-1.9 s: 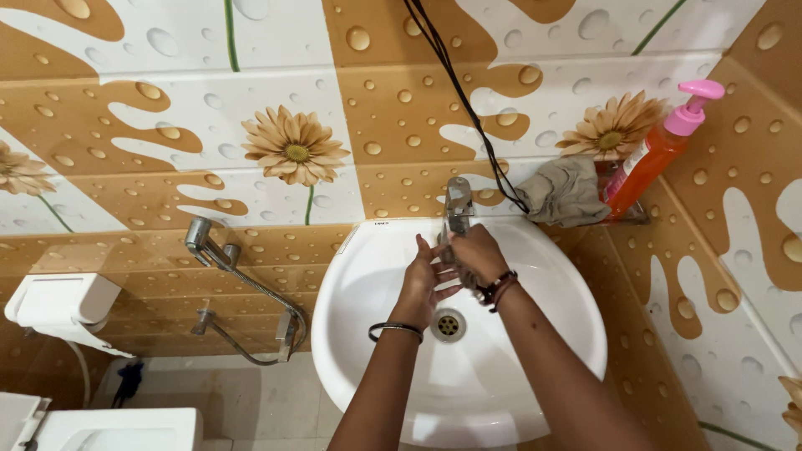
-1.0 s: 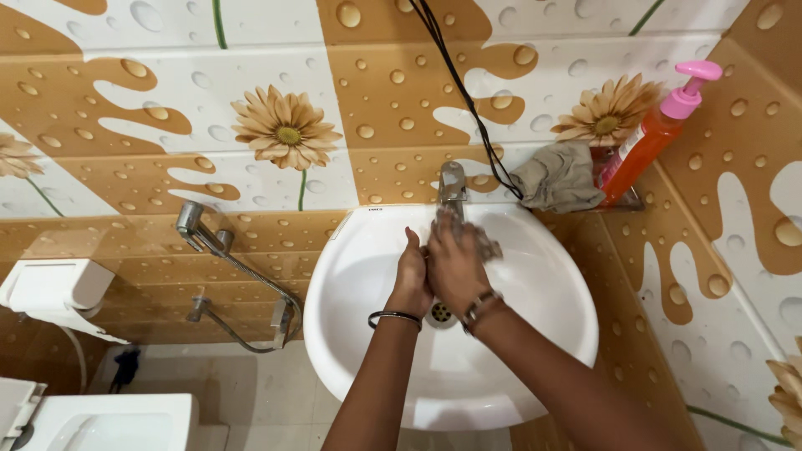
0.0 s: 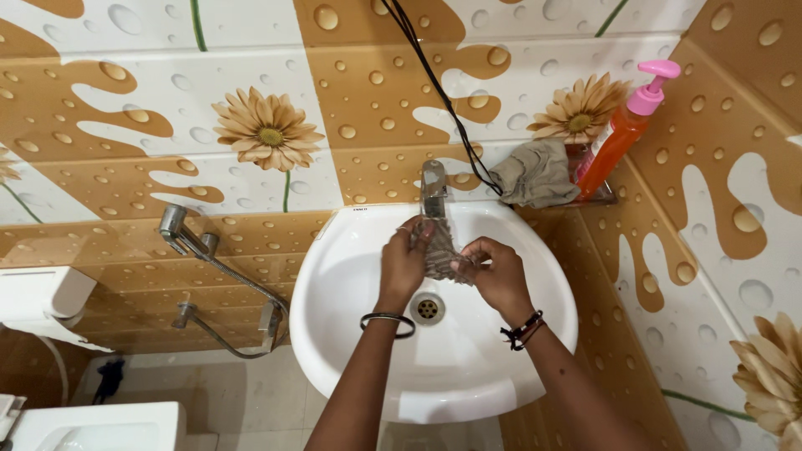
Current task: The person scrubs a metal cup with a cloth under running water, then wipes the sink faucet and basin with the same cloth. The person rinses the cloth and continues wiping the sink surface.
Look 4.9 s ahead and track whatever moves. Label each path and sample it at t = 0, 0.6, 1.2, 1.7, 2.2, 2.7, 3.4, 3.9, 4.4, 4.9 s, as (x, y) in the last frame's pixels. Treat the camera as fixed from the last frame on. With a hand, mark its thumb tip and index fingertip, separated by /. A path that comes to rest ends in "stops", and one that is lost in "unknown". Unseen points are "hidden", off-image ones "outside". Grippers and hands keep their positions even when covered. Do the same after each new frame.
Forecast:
small grey-brown patterned cloth: (440, 254) (427, 255) (441, 221) (448, 252) (454, 242) (459, 240) (441, 239) (435, 228) (441, 237) (433, 224)
left hand: (431, 224)/(422, 217) (395, 231)/(390, 224) (471, 210)/(436, 222) (410, 225)/(454, 229) (417, 247)/(445, 244) (421, 240)/(451, 236) (419, 228)/(448, 233) (409, 187)/(445, 204) (421, 212)/(443, 222) (462, 244)/(424, 218)
right hand: (453, 267)/(463, 261) (460, 250)/(457, 243) (489, 249)/(479, 252) (480, 256)/(473, 258) (494, 270)/(485, 272) (499, 293)/(491, 298) (496, 301)/(487, 302) (482, 268)/(472, 260) (463, 253)/(452, 246) (466, 255)/(457, 240)

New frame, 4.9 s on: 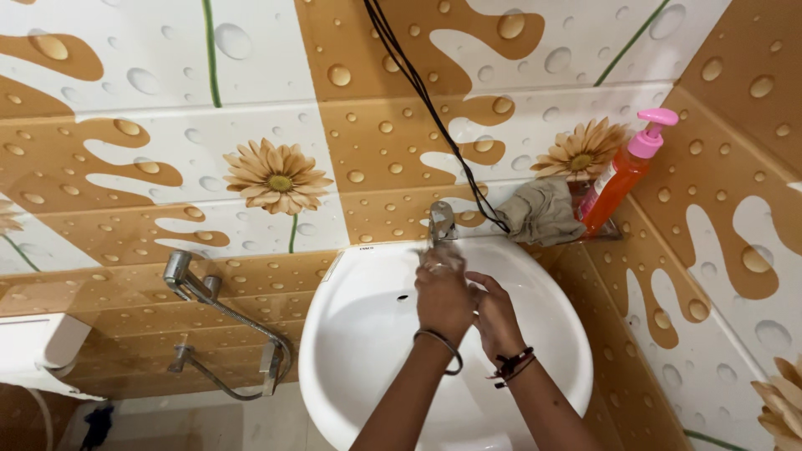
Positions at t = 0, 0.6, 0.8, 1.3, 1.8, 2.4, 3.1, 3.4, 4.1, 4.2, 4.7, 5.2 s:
small grey-brown patterned cloth: (441, 259) (436, 243) (443, 255) (453, 264) (452, 262) (455, 267) (440, 256) (443, 254) (444, 306) (453, 305) (442, 305) (439, 287)
left hand: (471, 280)/(432, 253) (455, 247)/(420, 244) (467, 283)/(435, 263) (459, 242)/(462, 250) (441, 232)/(457, 247) (449, 233)/(462, 250) (455, 259)/(438, 263) (450, 246)/(441, 262) (428, 279)/(435, 285) (442, 301)/(430, 288) (424, 295)/(428, 299) (415, 267)/(415, 270)
right hand: (475, 291)/(465, 275) (495, 295)/(482, 291) (486, 298)/(471, 296) (486, 308)/(477, 305) (473, 305)/(464, 301) (478, 313)/(471, 310) (477, 268)/(460, 266) (471, 260)/(451, 264) (469, 297)/(468, 290) (473, 294)/(473, 285) (474, 293)/(484, 274) (472, 274)/(469, 259)

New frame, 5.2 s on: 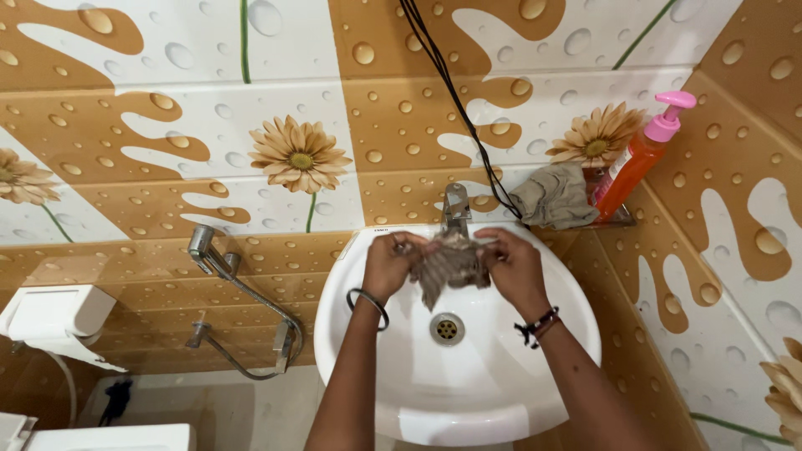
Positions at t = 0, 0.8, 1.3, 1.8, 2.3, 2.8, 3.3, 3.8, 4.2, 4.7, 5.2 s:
small grey-brown patterned cloth: (449, 264) (458, 232) (449, 220) (456, 262) (455, 247) (449, 249) (459, 296) (441, 244) (441, 235) (450, 234) (454, 252)
left hand: (426, 244)/(426, 247) (472, 236)/(465, 238) (462, 227)/(454, 233) (449, 249)/(467, 251) (459, 234)/(464, 242) (438, 231)/(456, 246) (440, 271)/(453, 271) (408, 233)/(443, 238) (390, 233)/(413, 248) (392, 234)/(415, 246) (391, 231)/(420, 243)
right hand: (481, 252)/(478, 238) (494, 263)/(485, 258) (485, 261)/(474, 255) (493, 264)/(482, 257) (504, 283)/(493, 282) (494, 282)/(487, 278) (465, 296)/(470, 273) (436, 273)/(436, 235) (433, 259)/(431, 233) (435, 246)/(457, 233) (452, 233)/(443, 235)

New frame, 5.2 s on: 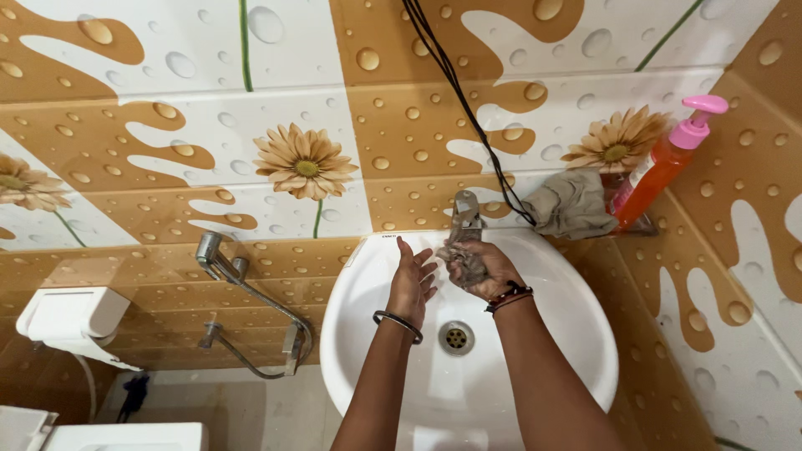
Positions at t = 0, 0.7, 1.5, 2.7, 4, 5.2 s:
small grey-brown patterned cloth: (465, 262) (456, 260) (444, 236) (479, 295) (460, 294) (455, 225)
left hand: (399, 242)/(429, 252) (413, 247)/(423, 250) (397, 243)/(422, 250) (497, 226)/(497, 216) (496, 223)/(482, 226) (447, 240)/(462, 246)
right hand: (463, 243)/(453, 244) (452, 262)/(451, 262) (438, 240)/(449, 246) (486, 284)/(476, 276) (483, 289)/(465, 276) (442, 242)/(444, 233)

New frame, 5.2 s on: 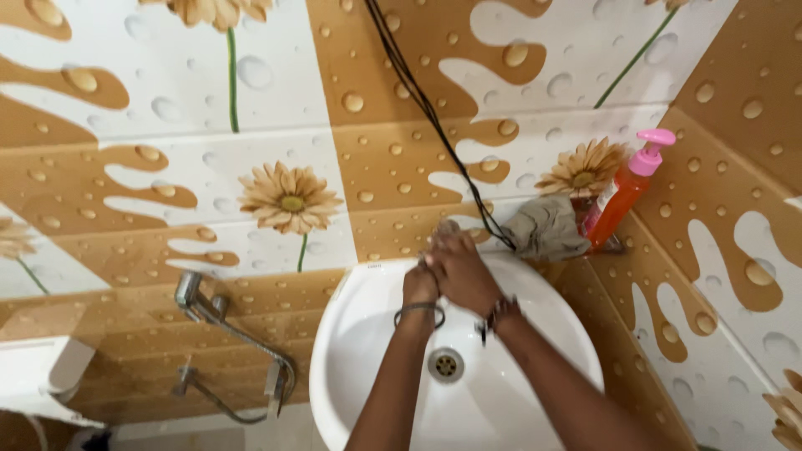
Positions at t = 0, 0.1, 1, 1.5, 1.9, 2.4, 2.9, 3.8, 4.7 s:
small grey-brown patterned cloth: (439, 246) (439, 251) (447, 279) (452, 266) (445, 283) (475, 320) (462, 275) (433, 267) (458, 287)
left hand: (432, 260)/(446, 266) (432, 278)/(441, 277) (430, 275)/(443, 284) (410, 262)/(442, 270) (414, 273)/(436, 280) (431, 269)/(438, 271) (428, 253)/(430, 258) (414, 255)/(437, 272) (415, 276)/(416, 266)
right hand: (427, 262)/(428, 254) (429, 274)/(428, 262) (440, 288)/(461, 277) (438, 295)/(442, 261) (449, 263)/(456, 276) (479, 303)/(475, 312) (469, 295)/(466, 255) (441, 284)/(435, 252) (474, 291)/(480, 273)

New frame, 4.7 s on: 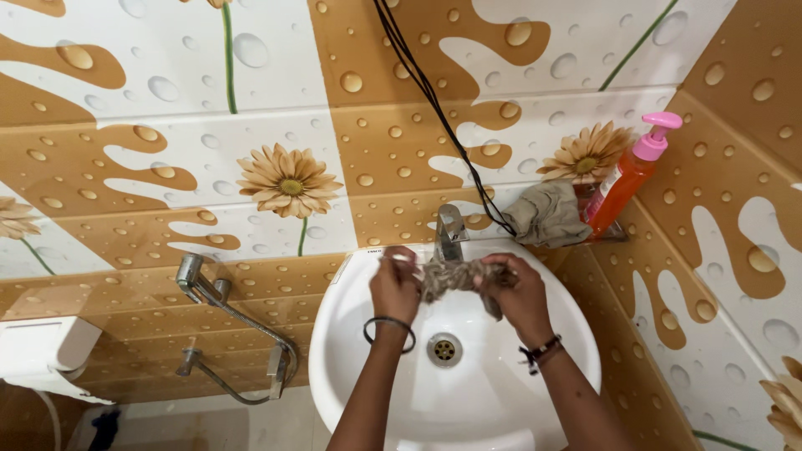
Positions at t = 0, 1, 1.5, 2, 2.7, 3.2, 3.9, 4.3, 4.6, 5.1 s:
small grey-brown patterned cloth: (457, 277) (451, 253) (455, 253) (459, 277) (462, 296) (460, 293) (470, 264) (473, 284) (472, 270) (472, 315)
left hand: (414, 266)/(415, 256) (426, 247)/(430, 257) (431, 240)/(427, 251) (434, 261)/(437, 278) (435, 282)/(442, 301) (421, 265)/(427, 279) (420, 238)/(425, 255) (431, 266)/(437, 281) (429, 244)/(431, 260) (474, 324)/(475, 311)
right hand: (474, 281)/(480, 263) (458, 250)/(465, 241) (468, 250)/(468, 233) (468, 265)/(469, 266) (478, 287)/(476, 288) (475, 277)/(466, 274) (478, 245)/(470, 244) (481, 269)/(481, 270) (475, 251)/(474, 254) (470, 290)/(465, 292)

